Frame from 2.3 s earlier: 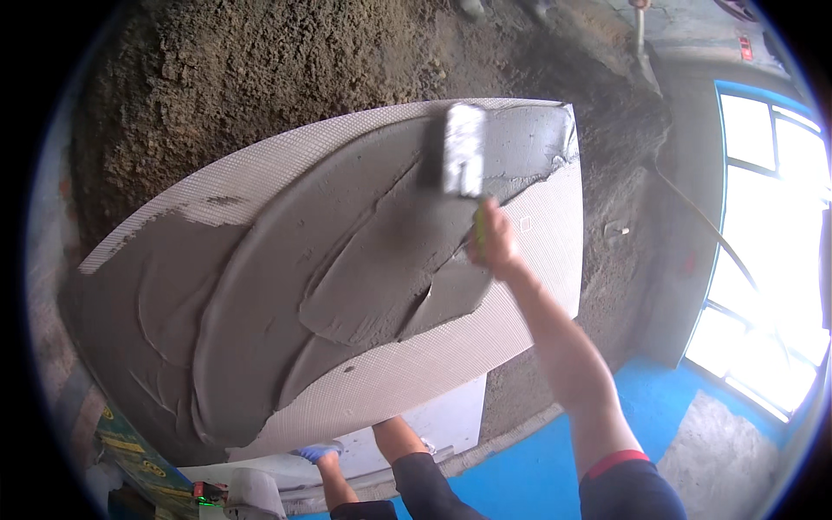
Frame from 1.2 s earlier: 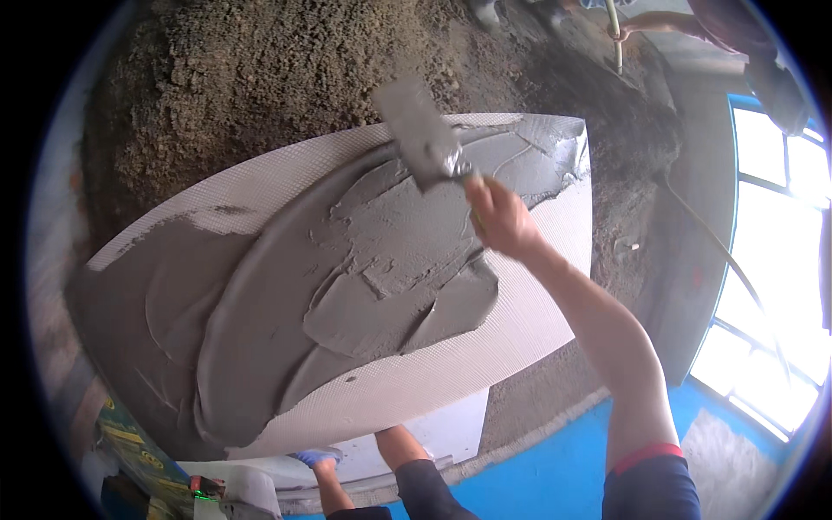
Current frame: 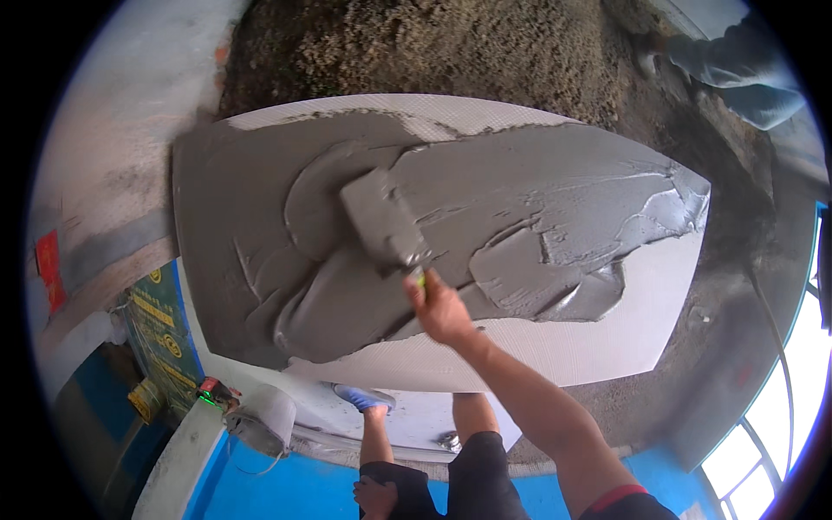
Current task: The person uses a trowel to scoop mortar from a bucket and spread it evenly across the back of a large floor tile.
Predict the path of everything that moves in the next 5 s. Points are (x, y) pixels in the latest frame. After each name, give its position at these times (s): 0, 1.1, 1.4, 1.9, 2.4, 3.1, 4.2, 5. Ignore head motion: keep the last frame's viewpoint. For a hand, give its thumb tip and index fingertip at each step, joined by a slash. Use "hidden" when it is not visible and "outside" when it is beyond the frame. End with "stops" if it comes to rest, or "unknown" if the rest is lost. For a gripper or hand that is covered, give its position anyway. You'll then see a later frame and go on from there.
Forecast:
steel trowel with green handle: (389, 229) (592, 147) (409, 125) (436, 171) (285, 312) (486, 79) (346, 75) (307, 350)
left hand: (387, 484)/(366, 482) (399, 487)/(376, 488) stops
right hand: (413, 286)/(424, 282) (594, 193)/(598, 185) (472, 169)/(469, 148) (459, 225)/(470, 220) (314, 326)/(330, 306) (492, 124)/(507, 111) (360, 116)/(391, 97) (324, 361)/(341, 342)

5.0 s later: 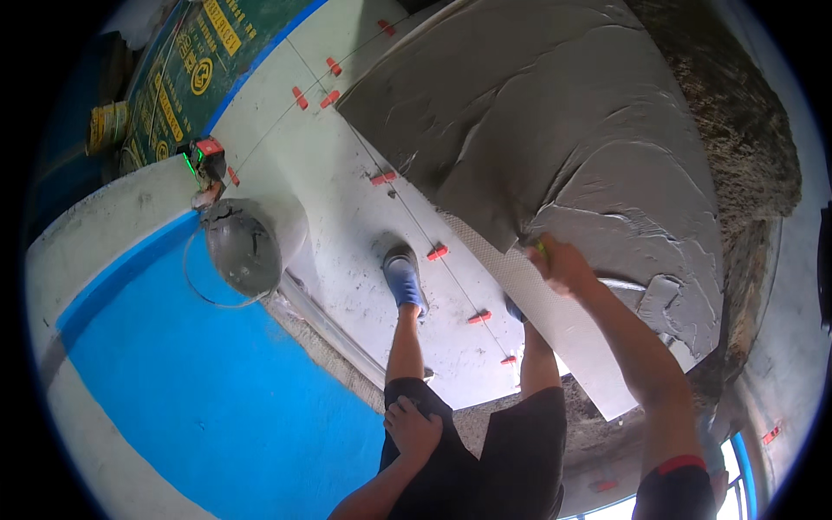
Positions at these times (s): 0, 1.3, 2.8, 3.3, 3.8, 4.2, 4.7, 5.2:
steel trowel with green handle: (491, 218) (429, 152) (656, 359) (635, 346) (619, 405) (582, 426) (613, 404) (605, 424)
left hand: (428, 416)/(402, 400) (368, 391)/(351, 367) (377, 405)/(359, 380) (385, 406)/(367, 381) stops
right hand: (528, 250)/(540, 244) (407, 220)/(428, 220) (640, 359)/(630, 363) (617, 358)/(602, 351) (608, 403)/(597, 404) (573, 424)/(563, 423) (598, 411)/(590, 405) (591, 431)/(582, 427)

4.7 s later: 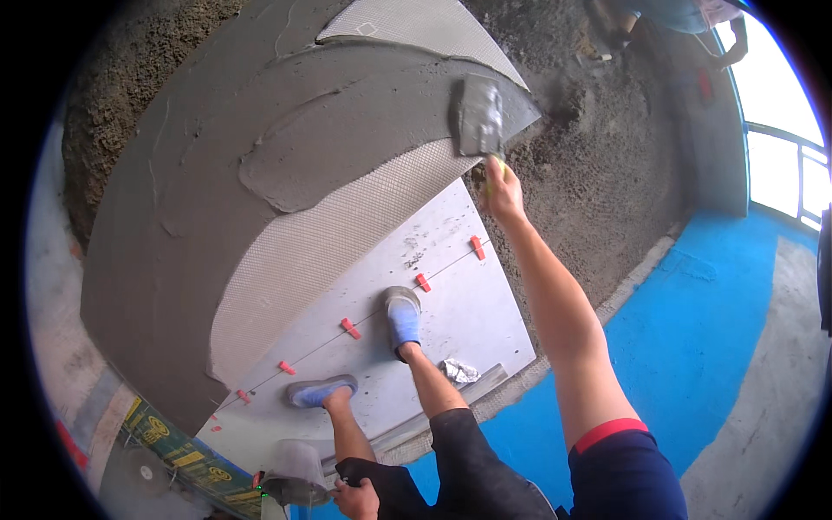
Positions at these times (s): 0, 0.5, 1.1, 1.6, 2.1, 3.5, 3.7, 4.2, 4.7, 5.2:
steel trowel with green handle: (482, 123) (544, 123) (511, 109) (255, 225) (237, 378) (338, 310) (329, 249) (345, 338) (348, 273) (275, 387)
left hand: (363, 480)/(338, 481) (367, 478)/(341, 480) (377, 484)/(353, 485) (385, 483)/(365, 485) (387, 488)/(371, 488) (379, 501)/(360, 497) (379, 502)/(361, 498) (380, 501)/(362, 498) (392, 496)/(373, 494) (392, 495)/(376, 491)
right hand: (490, 158)/(483, 172) (552, 155)/(548, 168) (532, 141)/(522, 161) (285, 249)/(312, 255) (266, 389)/(280, 371) (343, 372)/(344, 359) (332, 306)/(345, 300) (350, 370)/(355, 360) (370, 320)/(378, 321) (305, 407)/(318, 391)

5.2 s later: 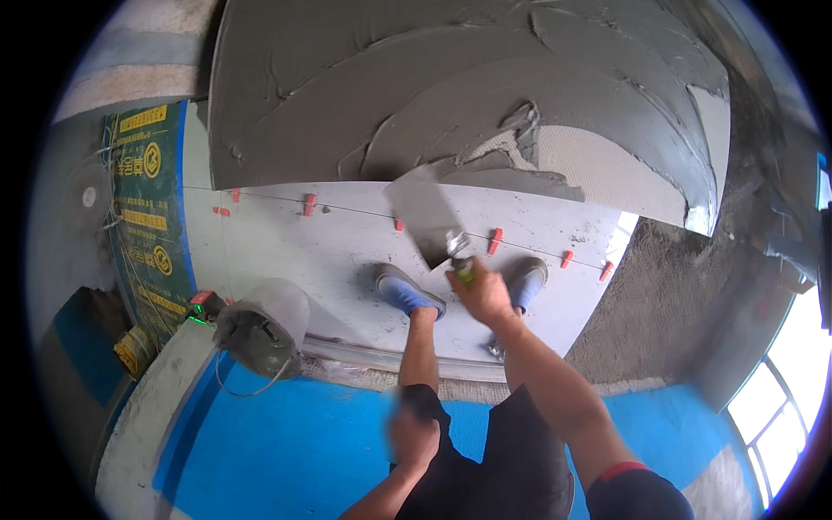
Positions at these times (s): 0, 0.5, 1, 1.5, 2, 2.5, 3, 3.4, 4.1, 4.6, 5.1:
steel trowel with green handle: (429, 224) (369, 211) (263, 139) (583, 73) (555, 231) (249, 327) (269, 329) (260, 333) (278, 299) (676, 181) (536, 135)
left hand: (432, 421)/(409, 408) (428, 416)/(406, 407) (420, 414)/(399, 402) (425, 411)/(398, 401) (466, 406)/(445, 402) (462, 404)/(444, 399) (457, 407)/(442, 399) (458, 408)/(443, 400) (433, 421)/(413, 416) (444, 417)/(418, 411) (462, 413)/(438, 406)
right hand: (455, 269)/(474, 266) (381, 256)/(404, 251) (279, 185)/(299, 171) (556, 92)/(558, 101) (564, 273)/(566, 270) (253, 314)/(249, 308) (278, 328)/(283, 324) (282, 336)/(279, 323) (334, 332)/(327, 309) (683, 245)/(688, 227) (528, 183)/(528, 194)

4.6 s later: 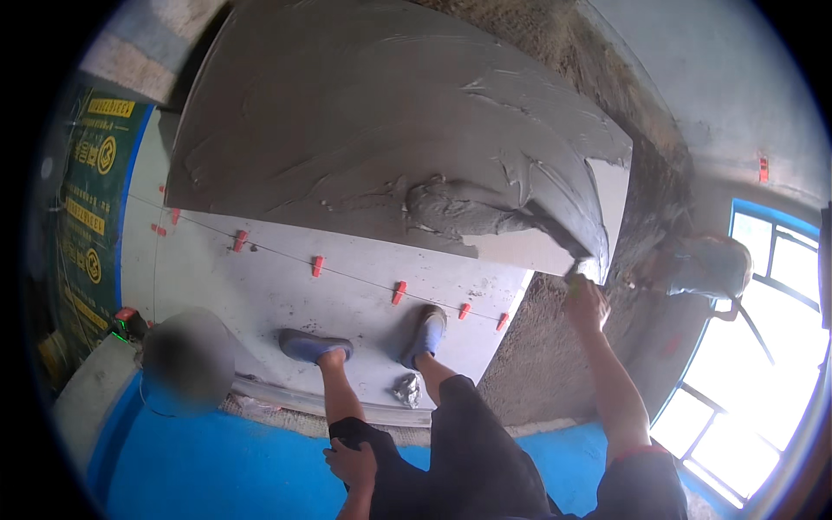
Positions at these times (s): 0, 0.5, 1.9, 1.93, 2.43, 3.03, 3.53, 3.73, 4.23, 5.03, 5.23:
steel trowel with green handle: (562, 237) (442, 201) (582, 265) (573, 261) (444, 292) (516, 240) (329, 284) (354, 240) (482, 209) (606, 200) (616, 202)
left hand: (359, 447)/(334, 442) (375, 442)/(353, 435) (393, 441)/(374, 427) (393, 441)/(374, 427) (397, 442)/(380, 430) (400, 443)/(381, 431) (400, 441)/(384, 430) (397, 440)/(380, 430) (405, 412)/(384, 401) (460, 412)/(432, 406) (460, 409)/(434, 403)
right hand: (567, 288)/(572, 274) (431, 240)/(430, 250) (564, 293)/(562, 299) (558, 290)/(557, 296) (456, 341)/(461, 336) (494, 283)/(495, 287) (366, 332)/(369, 325) (358, 296)/(374, 286) (481, 257)/(490, 259) (608, 226)/(606, 234) (618, 226)/(611, 236)

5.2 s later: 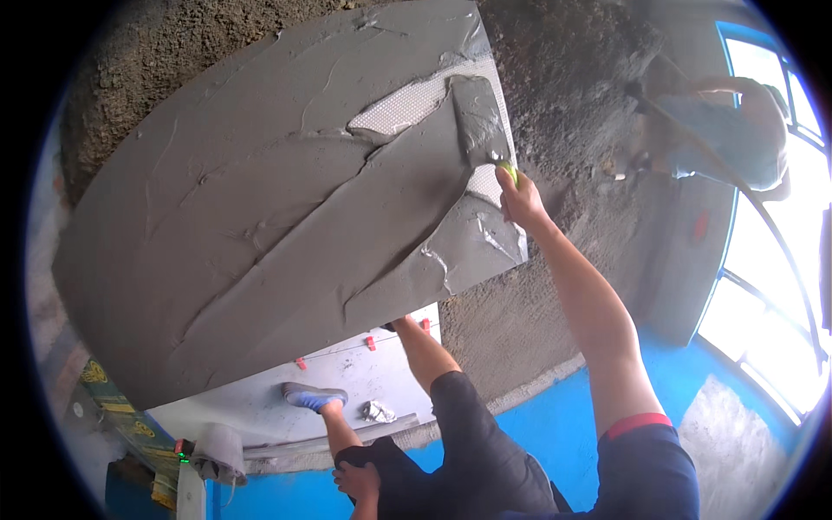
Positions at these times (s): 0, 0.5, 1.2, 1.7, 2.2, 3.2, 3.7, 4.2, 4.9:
steel trowel with green handle: (482, 127) (398, 284) (489, 158) (500, 262) (474, 210) (399, 118) (516, 132) (487, 112) (287, 218)
right hand: (499, 171)/(501, 187) (434, 332)/(451, 320) (512, 203)/(510, 220) (503, 304)/(496, 318) (454, 229)/(430, 245) (416, 160)/(431, 177) (515, 167)/(514, 188) (512, 168)/(513, 184) (318, 272)/(339, 262)

